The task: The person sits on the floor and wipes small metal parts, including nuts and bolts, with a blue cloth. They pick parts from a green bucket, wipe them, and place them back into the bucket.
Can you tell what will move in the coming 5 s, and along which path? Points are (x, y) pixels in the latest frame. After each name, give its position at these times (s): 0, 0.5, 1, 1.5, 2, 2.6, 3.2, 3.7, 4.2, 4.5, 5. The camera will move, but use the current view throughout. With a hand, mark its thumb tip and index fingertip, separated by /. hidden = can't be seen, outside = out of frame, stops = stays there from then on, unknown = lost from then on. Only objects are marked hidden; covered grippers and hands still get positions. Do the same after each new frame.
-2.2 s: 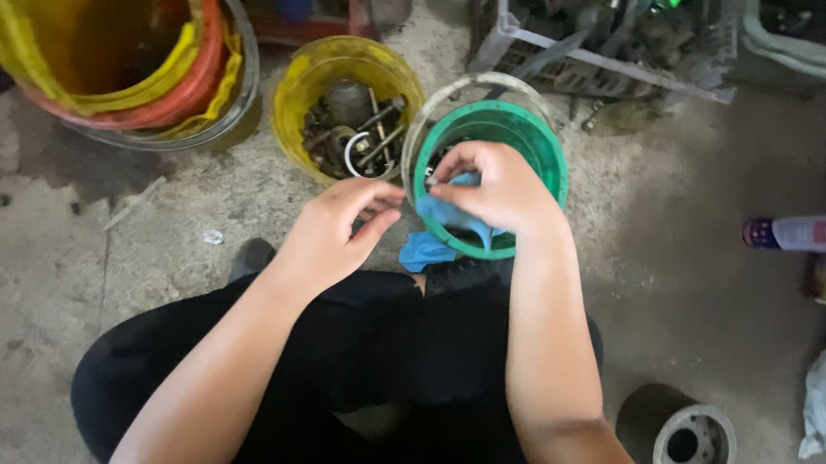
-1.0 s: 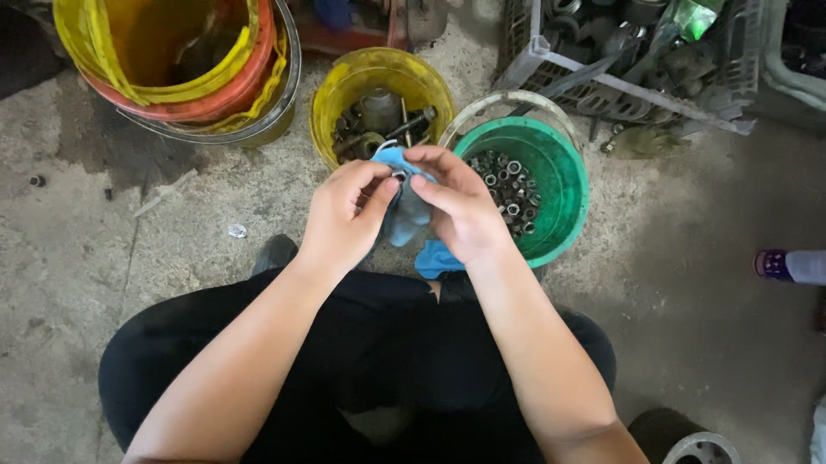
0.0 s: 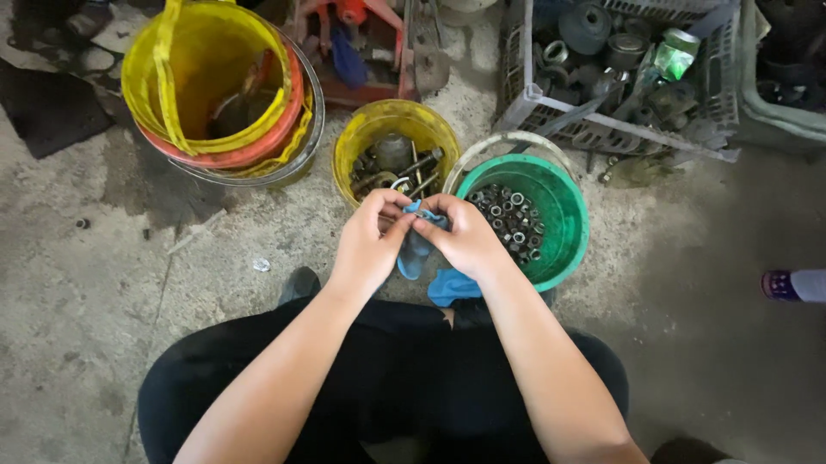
grease-stained blue cloth: (416, 237) (426, 234) (436, 228) (433, 223) (442, 215) (433, 223) (427, 237) (423, 222) (425, 221) (421, 217) (431, 206)
left hand: (411, 219)/(403, 204) (407, 213)/(409, 207) (408, 219)/(411, 211) (408, 219)/(411, 208) (408, 217)/(409, 201) (413, 226)/(403, 195) (411, 224)/(403, 194) (402, 213)/(394, 192) (403, 214)/(395, 194) (405, 217)/(397, 192) (398, 209)/(390, 184)
right hand: (415, 226)/(419, 217) (415, 223)/(428, 212) (421, 229)/(429, 216) (422, 230)/(421, 208) (430, 222)/(434, 204) (420, 243)/(429, 224) (421, 234)/(422, 213) (423, 227)/(428, 209) (423, 222)/(428, 204) (411, 233)/(417, 200) (429, 218)/(445, 187)

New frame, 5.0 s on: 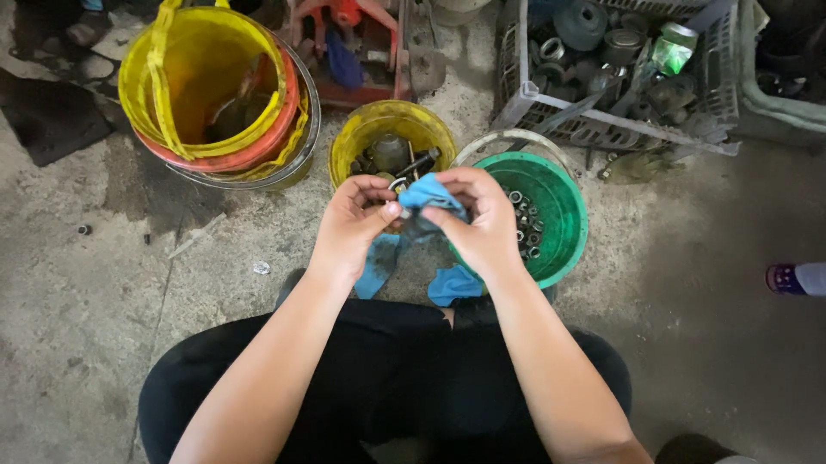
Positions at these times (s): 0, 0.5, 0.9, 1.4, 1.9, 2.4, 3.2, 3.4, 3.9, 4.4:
grease-stained blue cloth: (425, 204) (420, 212) (422, 212) (421, 211) (432, 221) (414, 213) (430, 202) (411, 209) (417, 215) (415, 215)
left hand: (393, 208)/(384, 183) (406, 219)/(398, 191) (404, 217)/(396, 192) (405, 217)/(402, 199) (402, 215)/(393, 192) (397, 210)/(389, 191) (391, 207)/(392, 198) (392, 207)/(391, 198) (402, 217)/(399, 202) (400, 216)/(395, 200)
right hand: (423, 215)/(437, 184) (412, 227)/(420, 211) (419, 225)/(421, 214) (420, 226)/(419, 212) (419, 222)/(428, 202) (419, 222)/(409, 200) (421, 211)/(428, 193) (418, 224)/(412, 196) (424, 220)/(419, 207) (420, 221)/(415, 207)

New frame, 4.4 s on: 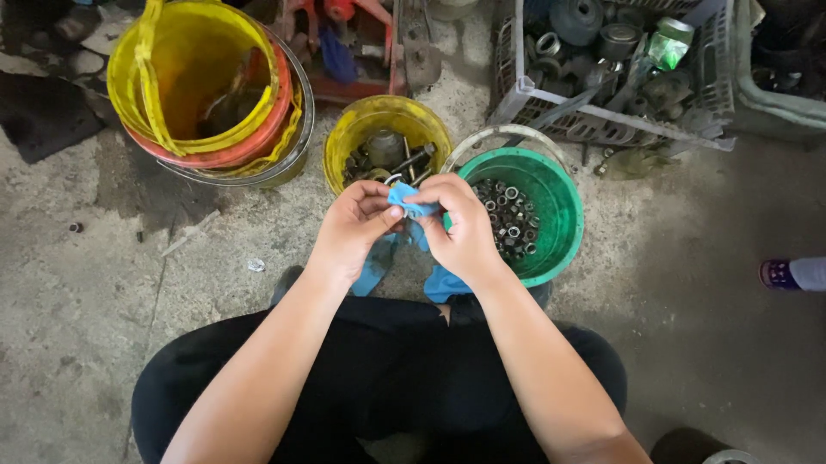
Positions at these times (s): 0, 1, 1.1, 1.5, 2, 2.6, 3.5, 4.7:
grease-stained blue cloth: (412, 209) (416, 211) (416, 210) (433, 196) (492, 190) (507, 177) (502, 243) (495, 247)
left hand: (397, 210)/(392, 193) (398, 210)/(393, 195) (396, 209)/(392, 195) (365, 238)/(364, 213) (379, 266)/(395, 252) (430, 265)/(446, 195) (427, 257)/(431, 238) (427, 260)/(430, 242)
right hand: (417, 215)/(412, 200) (420, 215)/(410, 202) (422, 214)/(413, 203) (440, 194)/(445, 182) (504, 172)/(509, 163) (524, 160)/(530, 152) (511, 221)/(511, 214) (503, 225)/(505, 217)

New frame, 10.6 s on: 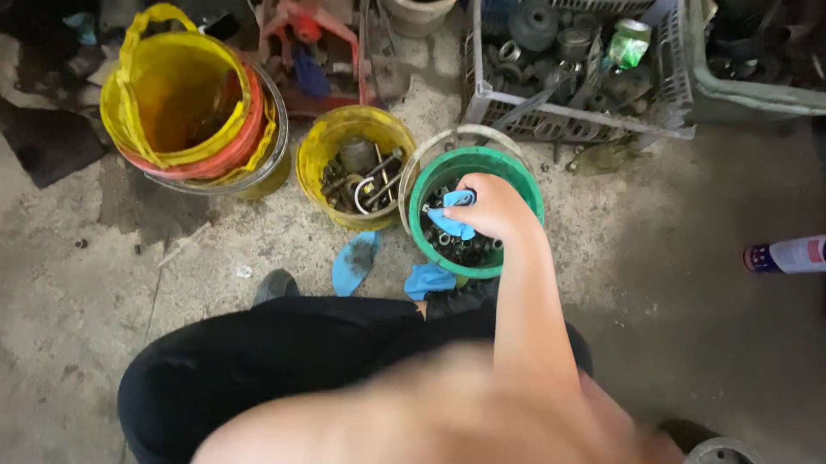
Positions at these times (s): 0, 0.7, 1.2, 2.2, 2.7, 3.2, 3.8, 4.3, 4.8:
grease-stained blue cloth: (453, 215) (411, 212) (373, 192) (384, 206) (394, 212) stops
left hand: outside/(692, 412) (382, 217)/(382, 198) (373, 219)/(374, 206) (376, 222)/(369, 196) (380, 221)/(375, 198) (380, 215)/(378, 200) (382, 209)/(381, 202) (390, 206)/(384, 197) (383, 205)/(375, 190)
right hand: (448, 217)/(460, 205) (399, 227)/(398, 198) (378, 227)/(385, 181) (382, 230)/(390, 205) (389, 228)/(385, 203) (384, 226)/(378, 190) (389, 225)/(389, 185) (400, 225)/(387, 184) (394, 224)/(394, 186)

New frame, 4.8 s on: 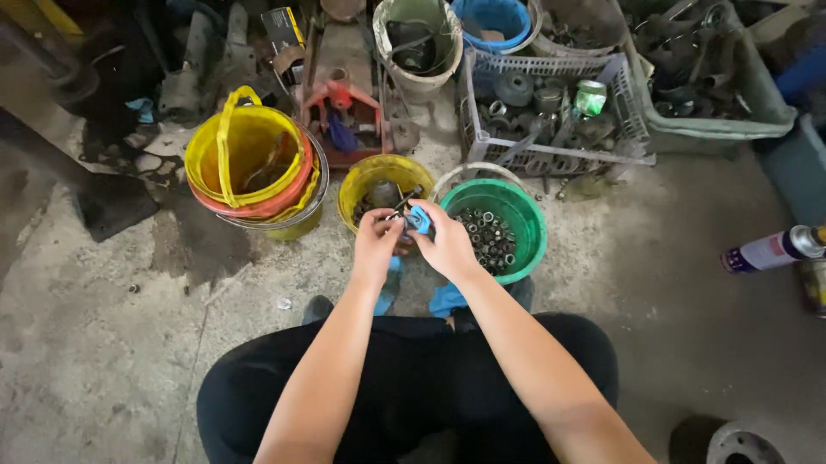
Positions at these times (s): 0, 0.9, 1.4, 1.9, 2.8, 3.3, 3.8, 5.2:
grease-stained blue cloth: (418, 222) (432, 235) (508, 199) (422, 223) (370, 206) (306, 189) (323, 195) (320, 209)
crumpled clean blue cloth: (447, 300) (447, 300) (447, 300) (447, 300) (447, 300) (456, 299) (356, 275) (327, 251)
small steel hex nut: (401, 217) (432, 233) (489, 220) hidden hidden hidden hidden hidden
left hand: (401, 223)/(393, 213) (428, 237)/(428, 207) (389, 217)/(386, 210) (410, 229)/(406, 214) (370, 220)/(373, 192) (282, 195)/(298, 169) (309, 193)/(317, 183) (303, 218)/(302, 216)
right hand: (414, 234)/(414, 202) (443, 210)/(431, 212) (532, 184)/(522, 182) (436, 212)/(427, 201) (411, 223)/(402, 213) (432, 328)/(429, 331) (383, 262)/(378, 267) (431, 337)/(432, 340)

